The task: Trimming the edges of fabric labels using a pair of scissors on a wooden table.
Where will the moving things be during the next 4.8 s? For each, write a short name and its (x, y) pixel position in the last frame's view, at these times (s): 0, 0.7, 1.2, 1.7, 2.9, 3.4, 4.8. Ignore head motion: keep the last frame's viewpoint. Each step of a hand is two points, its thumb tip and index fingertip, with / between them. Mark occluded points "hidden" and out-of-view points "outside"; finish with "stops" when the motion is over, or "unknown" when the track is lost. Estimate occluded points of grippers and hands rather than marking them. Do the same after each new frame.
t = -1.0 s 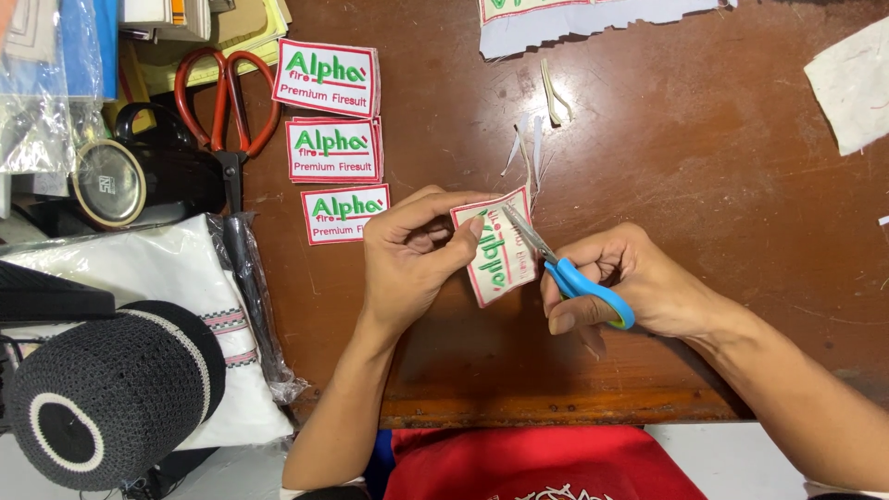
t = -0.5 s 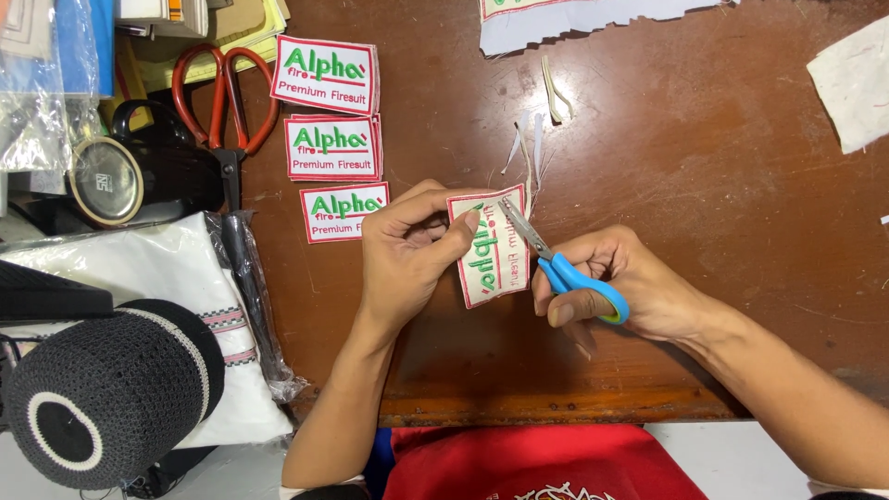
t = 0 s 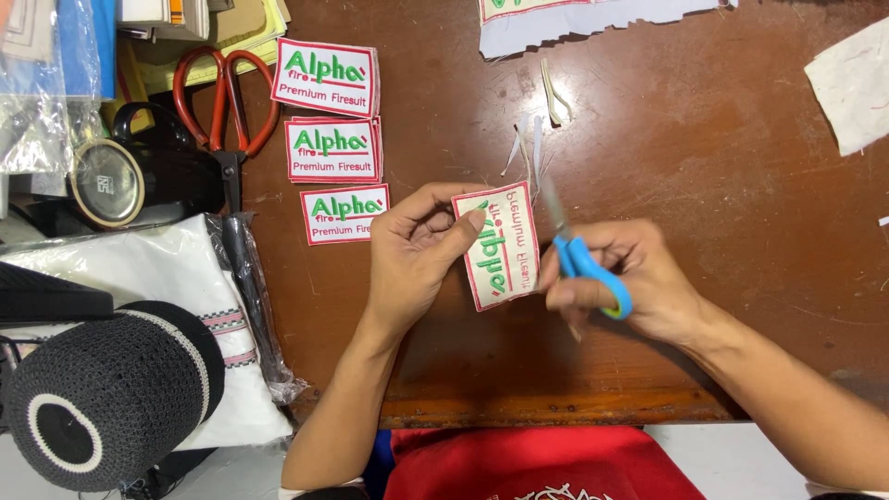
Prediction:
blue-handled scissors: (574, 250) (593, 225) (577, 238) (574, 234) (558, 272) (559, 271) (548, 269)
Alpha embroidered fabric label: (499, 244) (542, 258) (551, 271) (542, 275) (512, 244) (520, 229) (542, 208)
left hand: (480, 216)/(482, 192) (537, 234)/(539, 229) (543, 241)/(547, 243) (530, 241)/(533, 241) (486, 211)/(486, 215) (486, 211)/(479, 205) (490, 218)/(485, 203)
right hand: (546, 297)/(544, 285) (554, 249)/(559, 248) (552, 257)/(564, 260) (547, 258)/(557, 262) (535, 329)/(567, 323) (542, 334)/(568, 320) (523, 317)/(544, 317)

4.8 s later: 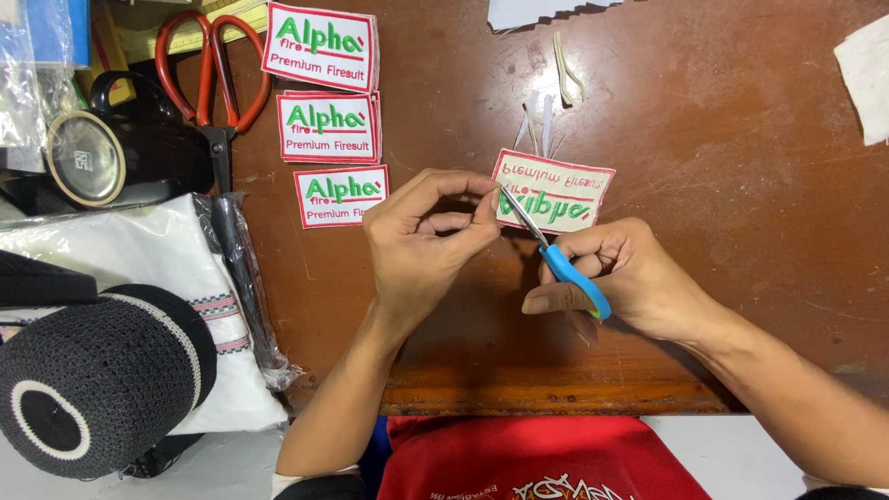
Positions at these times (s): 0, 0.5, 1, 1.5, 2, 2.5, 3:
blue-handled scissors: (554, 257) (556, 255) (627, 202) (641, 195) (619, 203) (584, 268) (579, 265)
Alpha embroidered fabric label: (551, 193) (543, 189) (556, 226) (569, 216) (532, 226) (511, 231) (506, 240)
left hand: (496, 202)/(491, 186) (490, 197)/(485, 184) (510, 225)/(510, 206) (497, 191)/(497, 197) (514, 214)/(515, 183) (502, 210)/(507, 188) (503, 214)/(511, 194)
right hand: (527, 307)/(549, 307) (523, 311)/(563, 300) (586, 243)/(595, 222) (602, 232)/(612, 234) (570, 253)/(589, 243) (567, 336)/(595, 315) (568, 318)/(590, 313)

